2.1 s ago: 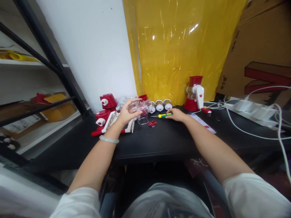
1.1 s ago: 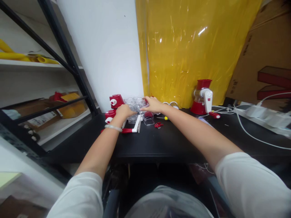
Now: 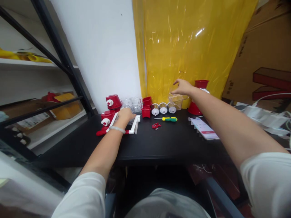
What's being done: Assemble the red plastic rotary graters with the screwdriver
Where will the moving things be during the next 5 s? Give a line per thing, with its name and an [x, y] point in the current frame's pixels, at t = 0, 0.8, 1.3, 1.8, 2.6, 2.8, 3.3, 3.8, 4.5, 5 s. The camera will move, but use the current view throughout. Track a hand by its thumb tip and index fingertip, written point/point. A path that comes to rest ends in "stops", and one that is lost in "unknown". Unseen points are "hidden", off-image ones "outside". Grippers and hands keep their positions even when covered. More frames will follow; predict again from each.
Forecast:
clear plastic grater housing: [176, 101] [180, 101] [183, 103] [182, 102] [180, 102] stops
right hand: [170, 93]/[173, 85] [178, 104]/[172, 95] [181, 104]/[177, 100] unknown

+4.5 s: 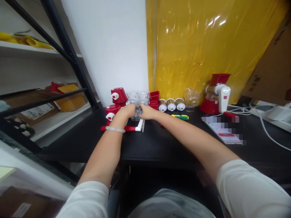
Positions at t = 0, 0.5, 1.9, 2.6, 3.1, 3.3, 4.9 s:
left hand: [135, 112]/[138, 109] [136, 113]/[138, 109] [133, 112]/[137, 108] [132, 112]/[137, 108] [134, 112]/[137, 107] [133, 109]/[136, 104] [132, 104]/[133, 101]
right hand: [139, 117]/[138, 108] [138, 118]/[138, 109] [137, 119]/[136, 108] [137, 119]/[137, 107] [136, 119]/[136, 107] [136, 114]/[139, 106] [208, 81]/[216, 73]

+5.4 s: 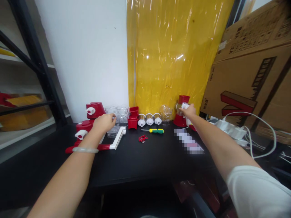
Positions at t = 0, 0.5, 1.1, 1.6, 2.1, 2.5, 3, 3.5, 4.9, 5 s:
red grater base with white knob: [183, 118] [186, 113] [151, 150] [150, 157] [143, 150] stops
clear plastic grater housing: hidden [190, 98] [152, 124] [150, 126] [143, 126] stops
red food pusher: [188, 95] [196, 86] [159, 110] [152, 113] [147, 112] [148, 112] [148, 113] [152, 90] hidden hidden
white crank handle with red grip: [192, 118] [198, 116] [175, 149] [146, 158] [122, 141] stops
steel grating drum with white end: hidden [189, 96] [151, 121] [149, 127] [145, 125] [146, 127] stops
left hand: [115, 118]/[114, 117] [123, 115]/[122, 112] [157, 140]/[142, 114] [149, 145]/[151, 120] [132, 132]/[137, 126] [145, 123]/[143, 110] [146, 126]/[143, 110] [134, 104]/[131, 91] [130, 99]/[130, 98] [130, 99]/[130, 98]

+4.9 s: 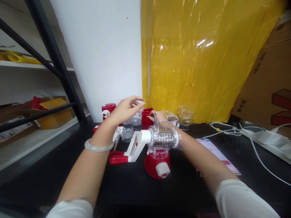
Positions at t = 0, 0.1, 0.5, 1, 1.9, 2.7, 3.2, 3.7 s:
red grater base with white knob: [157, 165] [157, 165] [157, 165] [157, 165] [159, 165] [180, 143] [178, 147] [175, 157]
clear plastic grater housing: [164, 137] [164, 137] [164, 137] [164, 137] [162, 133] [204, 117] [194, 119] [183, 125]
white crank handle with red grip: [135, 150] [135, 150] [135, 150] [135, 150] [138, 133] [85, 139] [143, 148] [142, 151]
steel grating drum with white end: [164, 138] [164, 138] [164, 138] [164, 138] [163, 137] [209, 122] [199, 124] [190, 132]
left hand: [145, 104]/[145, 101] [145, 104]/[145, 101] [145, 104]/[144, 101] [146, 104]/[145, 100] [149, 134]/[146, 132] [85, 106]/[91, 112] [156, 138]/[149, 131] [150, 141]/[145, 141]

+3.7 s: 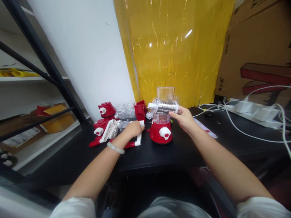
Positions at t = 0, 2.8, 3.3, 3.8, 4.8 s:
red grater base with white knob: [161, 133] [156, 141] [156, 141] [157, 142] [159, 142]
clear plastic grater housing: [165, 106] [156, 113] [158, 114] [161, 115] [161, 120]
white crank handle with red grip: [139, 138] [131, 140] stops
steel grating drum with white end: [166, 108] hidden hidden [148, 105] [148, 105]
left hand: [143, 127]/[139, 129] [153, 129]/[145, 110] [155, 128]/[145, 108] [158, 127]/[148, 113] [145, 139]/[164, 129]

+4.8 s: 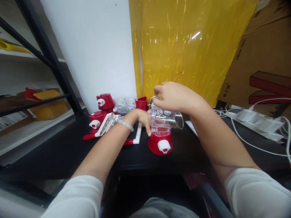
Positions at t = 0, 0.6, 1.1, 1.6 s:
clear plastic grater housing: [165, 119] [173, 111] [192, 106] [192, 106]
left hand: [147, 138]/[166, 129] [147, 139]/[165, 129] [156, 148]/[164, 128] [157, 147]/[164, 128]
right hand: [156, 101]/[156, 98] [176, 104]/[162, 83] [191, 103]/[187, 93] [189, 103]/[187, 94]

